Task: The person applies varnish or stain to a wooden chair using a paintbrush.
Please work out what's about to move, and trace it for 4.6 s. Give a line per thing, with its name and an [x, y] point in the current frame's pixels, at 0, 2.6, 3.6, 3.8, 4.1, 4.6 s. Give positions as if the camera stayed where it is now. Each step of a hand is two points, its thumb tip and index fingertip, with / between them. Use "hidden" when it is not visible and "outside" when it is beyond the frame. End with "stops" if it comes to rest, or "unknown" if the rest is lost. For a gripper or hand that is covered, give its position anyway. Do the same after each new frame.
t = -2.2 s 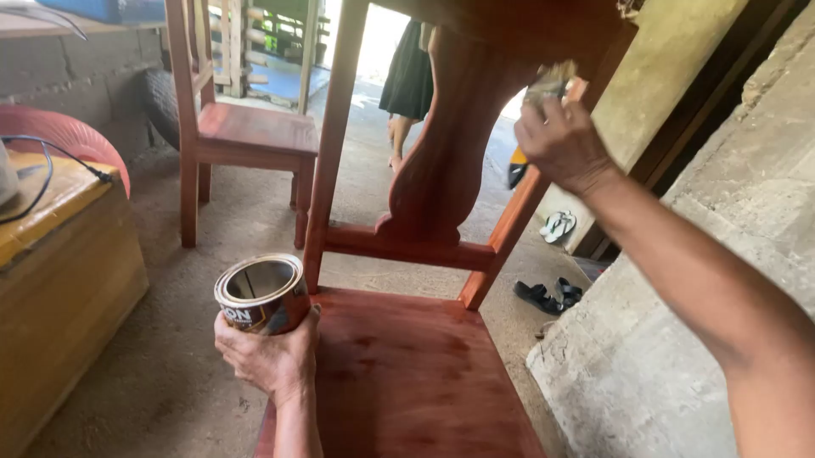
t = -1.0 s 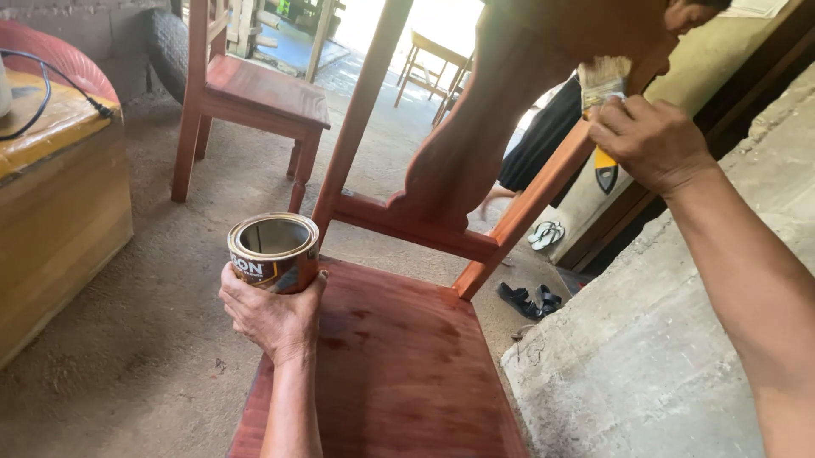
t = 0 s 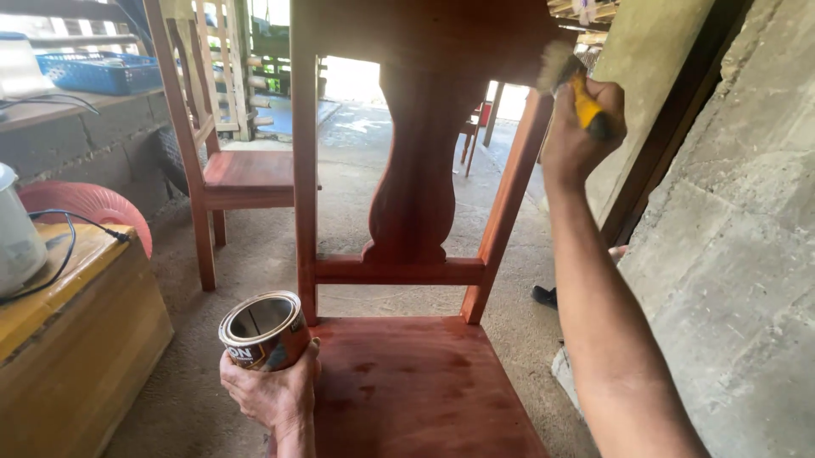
open metal varnish can: [265, 333] hidden [209, 339] [215, 337] [230, 324] [238, 331]
yellow-handled paintbrush: [576, 89] [498, 214] [357, 328] [373, 323] [478, 317] [458, 345]
right hand: [568, 86]/[579, 92] [490, 207]/[486, 213] [353, 333]/[358, 335] [367, 318]/[372, 318] [473, 316]/[475, 322] [446, 345]/[448, 346]

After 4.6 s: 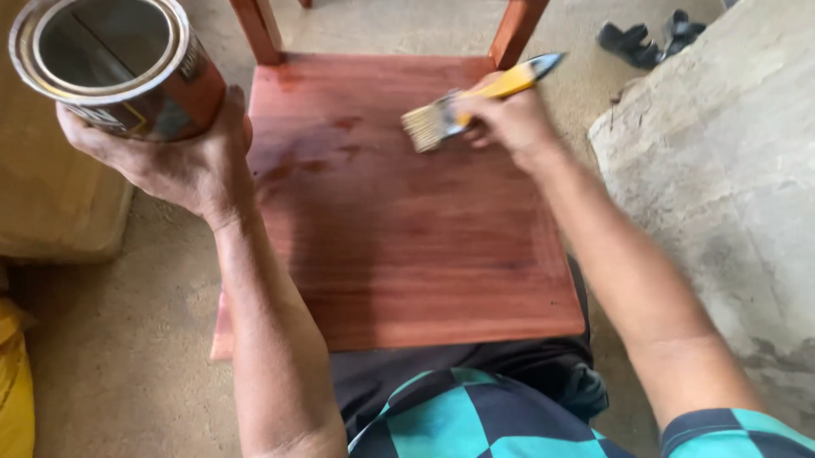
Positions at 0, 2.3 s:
yellow-handled paintbrush: [481, 99] [585, 98]
right hand: [463, 99]/[466, 101] [567, 90]/[574, 96]

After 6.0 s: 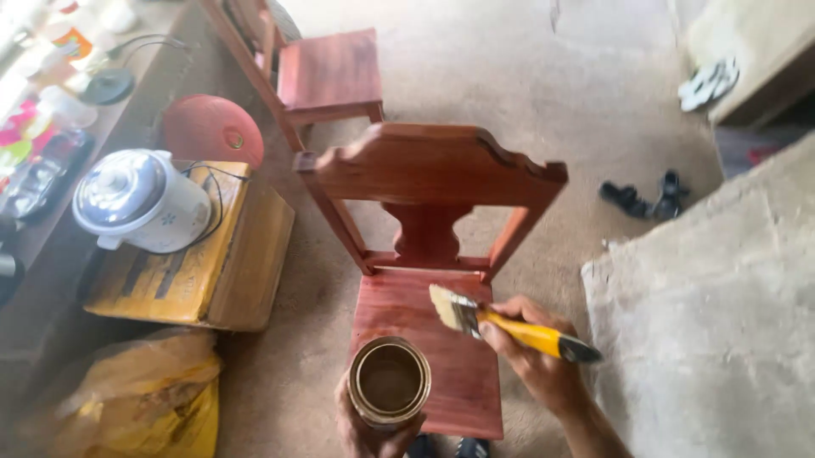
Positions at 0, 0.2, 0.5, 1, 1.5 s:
open metal varnish can: hidden [380, 390] [384, 393] [403, 380] [390, 360]
yellow-handled paintbrush: [509, 328] [434, 383] [407, 378] [433, 406] [417, 339]
right hand: [484, 322]/[486, 315] [414, 385]/[417, 374] [402, 391]/[404, 373] [423, 398]/[427, 401] [408, 341]/[422, 336]

